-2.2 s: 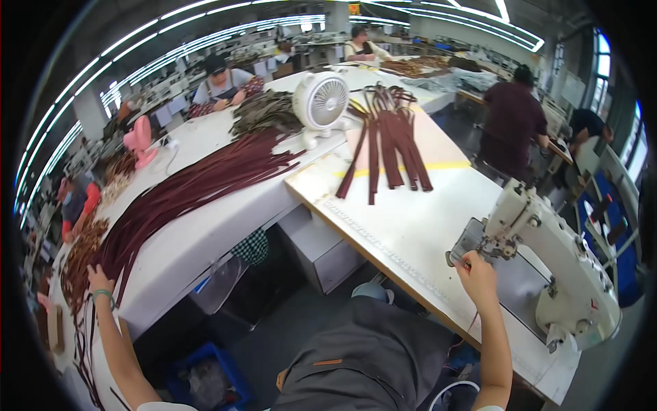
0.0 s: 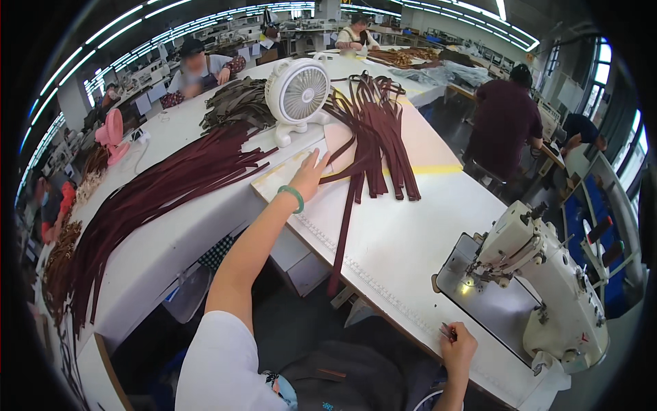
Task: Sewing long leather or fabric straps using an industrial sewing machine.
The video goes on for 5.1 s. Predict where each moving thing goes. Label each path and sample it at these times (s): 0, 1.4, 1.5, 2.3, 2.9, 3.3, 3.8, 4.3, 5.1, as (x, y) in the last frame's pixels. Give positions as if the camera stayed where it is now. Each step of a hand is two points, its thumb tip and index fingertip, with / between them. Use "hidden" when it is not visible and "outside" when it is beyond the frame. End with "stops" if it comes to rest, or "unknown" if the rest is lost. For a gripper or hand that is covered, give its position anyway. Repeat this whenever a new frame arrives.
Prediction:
long maroon strap: (347, 218) (353, 278) (352, 283) (381, 348) (381, 325) (409, 349) (412, 345) (413, 343) (401, 336)
long maroon strap: (352, 167) (342, 178) stops
small metal thread snips: (448, 332) hidden hidden (417, 368) (399, 378) (391, 382) (409, 367) (458, 394) hidden
left hand: (319, 182)/(323, 161) (371, 232)/(389, 210) (387, 265)/(409, 246) (392, 347)/(402, 357) (426, 280)/(438, 264) (435, 270)/(447, 263) (439, 294)/(454, 286) (444, 285)/(460, 279) (445, 284)/(460, 276)
right hand: (445, 336)/(450, 331) outside outside (406, 351)/(400, 346) (338, 363)/(334, 358) (382, 374)/(367, 374) (399, 360)/(380, 361) (464, 376)/(470, 369) (598, 369)/(594, 366)

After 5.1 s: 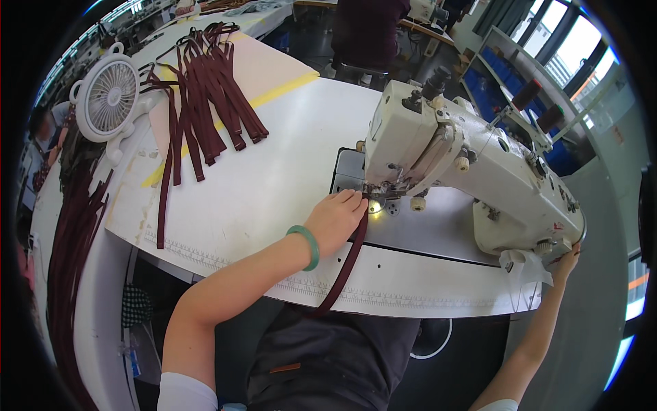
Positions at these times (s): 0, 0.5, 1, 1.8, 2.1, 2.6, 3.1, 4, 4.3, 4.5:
long maroon strap: (335, 291) (335, 291) (334, 291) (336, 291) (336, 292) (336, 291) (335, 289) (344, 297) (355, 301) (354, 302)
left hand: (349, 218)/(363, 201) (350, 217)/(365, 200) (348, 220)/(364, 201) (352, 219)/(365, 208) (353, 219)/(367, 207) (353, 217)/(366, 207) (351, 216)/(357, 212) (348, 226)/(359, 223) (351, 225)/(358, 221) (352, 220)/(358, 211)
right hand: (578, 241)/(571, 237) (580, 240)/(572, 238) (587, 237)/(581, 234) (583, 227)/(578, 232) (581, 240)/(574, 240) (569, 248)/(563, 242) (575, 240)/(570, 238) (316, 325)/(304, 317) (334, 357)/(319, 359) (334, 356)/(320, 358)

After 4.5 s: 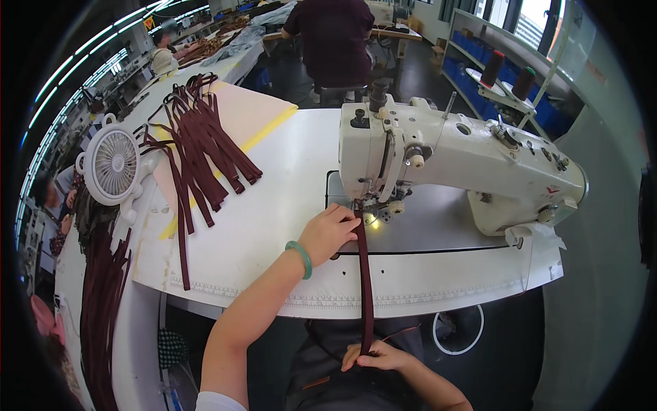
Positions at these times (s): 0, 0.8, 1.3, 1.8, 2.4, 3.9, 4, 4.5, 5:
long maroon strap: (368, 308) (362, 291) (320, 289) (334, 279) (308, 295) (133, 392) hidden hidden hidden
left hand: (351, 234)/(355, 225) (366, 229)/(355, 198) (335, 203)/(327, 178) (331, 190)/(335, 166) (306, 205)/(304, 191) outside unknown
right hand: (359, 363)/(346, 367) (584, 201)/(578, 197) (583, 193)/(575, 190) (586, 177)/(584, 185) (600, 210)/(595, 213) (252, 225)/(249, 237) (231, 265)/(230, 272) (249, 266)/(249, 271) (316, 306)/(314, 305)

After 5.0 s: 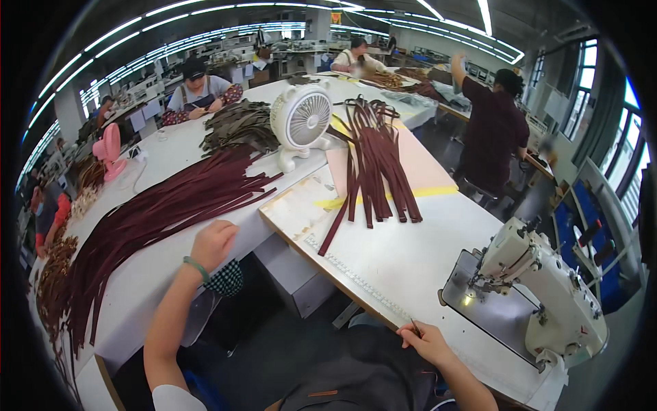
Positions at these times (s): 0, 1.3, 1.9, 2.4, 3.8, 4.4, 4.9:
long maroon strap: (346, 200) (377, 368) (414, 329) (399, 355) (414, 348) (412, 349) (408, 348)
small metal thread snips: (416, 329) (386, 391) (415, 359) (385, 395) hidden hidden hidden
sewing machine handwheel: (603, 339) (603, 339) (603, 339) (603, 339) (607, 350) (606, 350) (598, 352)
left hand: (234, 238)/(236, 231) (437, 263)/(431, 267) (441, 298)/(467, 296) (441, 291)/(459, 283) (448, 298)/(463, 290) stops
right hand: (403, 332)/(399, 331) (367, 397)/(357, 393) (397, 343)/(417, 328) (372, 388)/(361, 383) (603, 358)/(598, 362) (596, 364)/(593, 361) (601, 353)/(599, 354)

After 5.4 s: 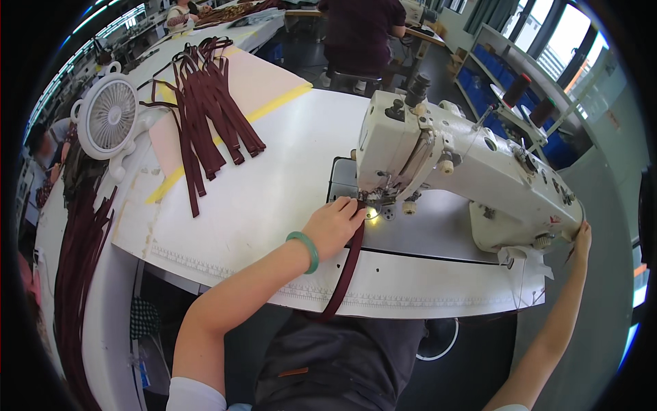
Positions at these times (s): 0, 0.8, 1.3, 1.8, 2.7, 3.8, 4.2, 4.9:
long maroon strap: (337, 295) (335, 295) (359, 297) (362, 297) (364, 298) (363, 297) (364, 301) (362, 288)
small metal thread snips: (572, 250) (495, 301) (362, 346) (376, 332) (372, 342) (371, 345) (366, 367) (370, 335)
left hand: (346, 226)/(362, 209) (346, 227)/(363, 209) (344, 224)/(357, 220) (349, 230)/(353, 225) (346, 243)/(355, 241) stops
right hand: (586, 218)/(583, 218) (475, 312)/(469, 312) (349, 345)/(328, 349) (364, 336)/(344, 338) (357, 350)/(343, 350) (357, 350)/(344, 352) (354, 380)/(344, 384) (354, 336)/(342, 339)

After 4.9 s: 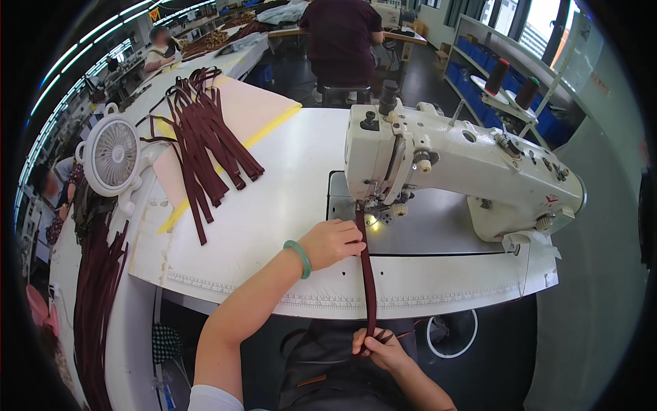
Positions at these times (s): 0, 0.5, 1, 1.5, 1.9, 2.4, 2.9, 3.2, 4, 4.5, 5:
long maroon strap: (371, 293) (369, 289) (368, 284) (368, 280) (367, 279) (368, 279) (367, 275) (368, 272) (366, 248) (361, 231) (361, 218)
small metal thread snips: (383, 337) (383, 341) (383, 343) (382, 343) (382, 345) (384, 345) (388, 346) (387, 333) (385, 294) (381, 277) (380, 255)
right hand: (367, 339)/(356, 344) (367, 344)/(355, 349) (367, 346)/(354, 350) (366, 347)/(355, 352) (367, 348)/(356, 353) (370, 350)/(357, 356) (376, 349)/(357, 353) (378, 344)/(355, 340) (394, 292)/(372, 269) (388, 273)/(369, 257) (383, 251)/(367, 240)

